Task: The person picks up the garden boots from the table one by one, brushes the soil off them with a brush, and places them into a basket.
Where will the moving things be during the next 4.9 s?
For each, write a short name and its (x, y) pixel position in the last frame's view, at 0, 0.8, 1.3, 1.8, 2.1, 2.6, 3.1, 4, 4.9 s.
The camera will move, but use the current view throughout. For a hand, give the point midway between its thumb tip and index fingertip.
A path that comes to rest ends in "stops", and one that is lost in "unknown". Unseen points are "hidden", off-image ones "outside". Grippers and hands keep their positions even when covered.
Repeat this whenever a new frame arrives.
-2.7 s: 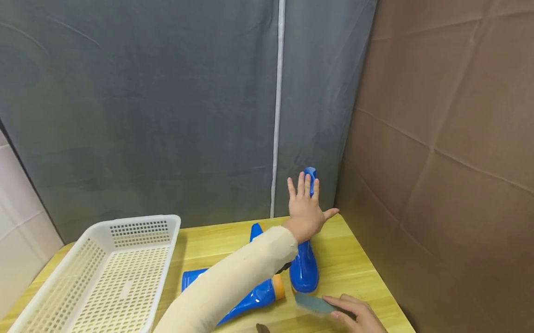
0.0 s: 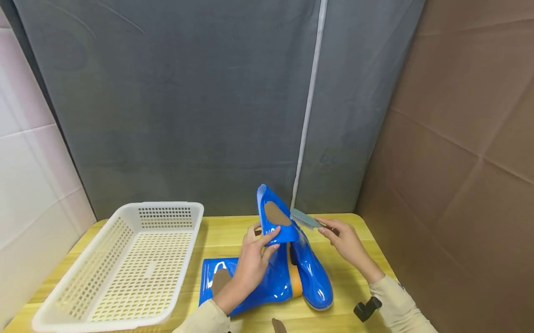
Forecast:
blue rubber garden boot: (298, 249) (300, 248) (301, 247) (301, 247) (301, 247) (302, 250) (306, 259) (311, 266) (311, 270)
grey-blue scrubbing brush: (311, 221) (316, 218) (316, 217) (317, 218) (317, 217) (318, 219) (321, 233) (318, 241) (326, 259)
brown patch of mock soil: (276, 214) (285, 212) (285, 211) (285, 207) (288, 209) (286, 214) (289, 233) (296, 257) (296, 257)
left hand: (267, 233) (269, 214) (268, 211) (271, 201) (273, 204) (273, 208) (270, 231) (278, 251) (276, 256)
right hand: (305, 222) (310, 220) (309, 219) (310, 219) (310, 218) (311, 221) (314, 233) (312, 240) (320, 255)

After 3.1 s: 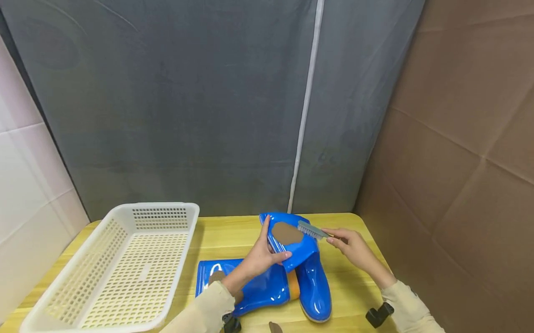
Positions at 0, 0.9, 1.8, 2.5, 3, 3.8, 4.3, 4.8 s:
blue rubber garden boot: (304, 259) (308, 266) stops
grey-blue scrubbing brush: (318, 232) (316, 241) (323, 259) (319, 258) (317, 236) (317, 243) (307, 250) (307, 237)
brown patch of mock soil: (286, 233) (294, 257) stops
left hand: (267, 231) (275, 251) (274, 256) (274, 257) (276, 256) stops
right hand: (312, 233) (309, 240) (317, 254) (313, 255) (311, 237) (311, 242) (301, 245) (302, 235)

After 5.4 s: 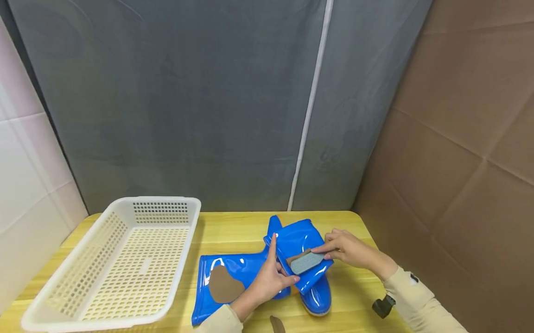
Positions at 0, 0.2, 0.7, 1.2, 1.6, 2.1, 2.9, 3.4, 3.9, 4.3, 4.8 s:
grey-blue scrubbing brush: (313, 260) (314, 255) (302, 251) (316, 262) (316, 260) (318, 239) (320, 244) (317, 257) (319, 252) (318, 259) (320, 263)
brown patch of mock soil: (298, 256) (294, 261) (301, 261) (304, 255) (304, 252) (303, 257) (307, 259) (308, 268) (308, 265) (306, 270) (306, 273)
left hand: (275, 253) (276, 251) (275, 251) (272, 248) (272, 241) stops
right hand: (304, 252) (307, 247) (296, 246) (309, 256) (309, 252) (313, 236) (315, 241) (310, 254) (313, 251) (313, 256) (315, 260)

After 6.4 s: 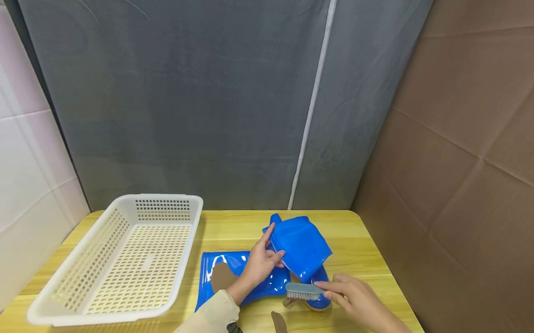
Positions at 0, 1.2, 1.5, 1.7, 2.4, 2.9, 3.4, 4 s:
blue rubber garden boot: (306, 257) (306, 257) (307, 255) (307, 253) (309, 249) (309, 245) stops
grey-blue scrubbing brush: (311, 291) (302, 309) (304, 304) (305, 303) (309, 302) stops
brown patch of mock soil: (291, 301) (288, 324) (290, 322) (290, 322) (290, 322) hidden hidden hidden
left hand: (268, 235) (270, 231) (271, 226) (272, 219) (288, 196) (298, 187) (306, 195) (315, 209)
right hand: (305, 288) (293, 306) (295, 304) (297, 303) (300, 299) stops

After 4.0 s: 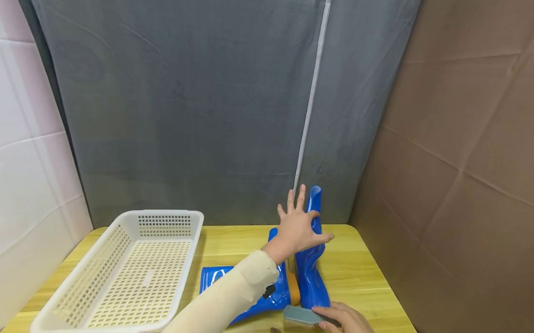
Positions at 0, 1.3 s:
left hand: (313, 222) (312, 234)

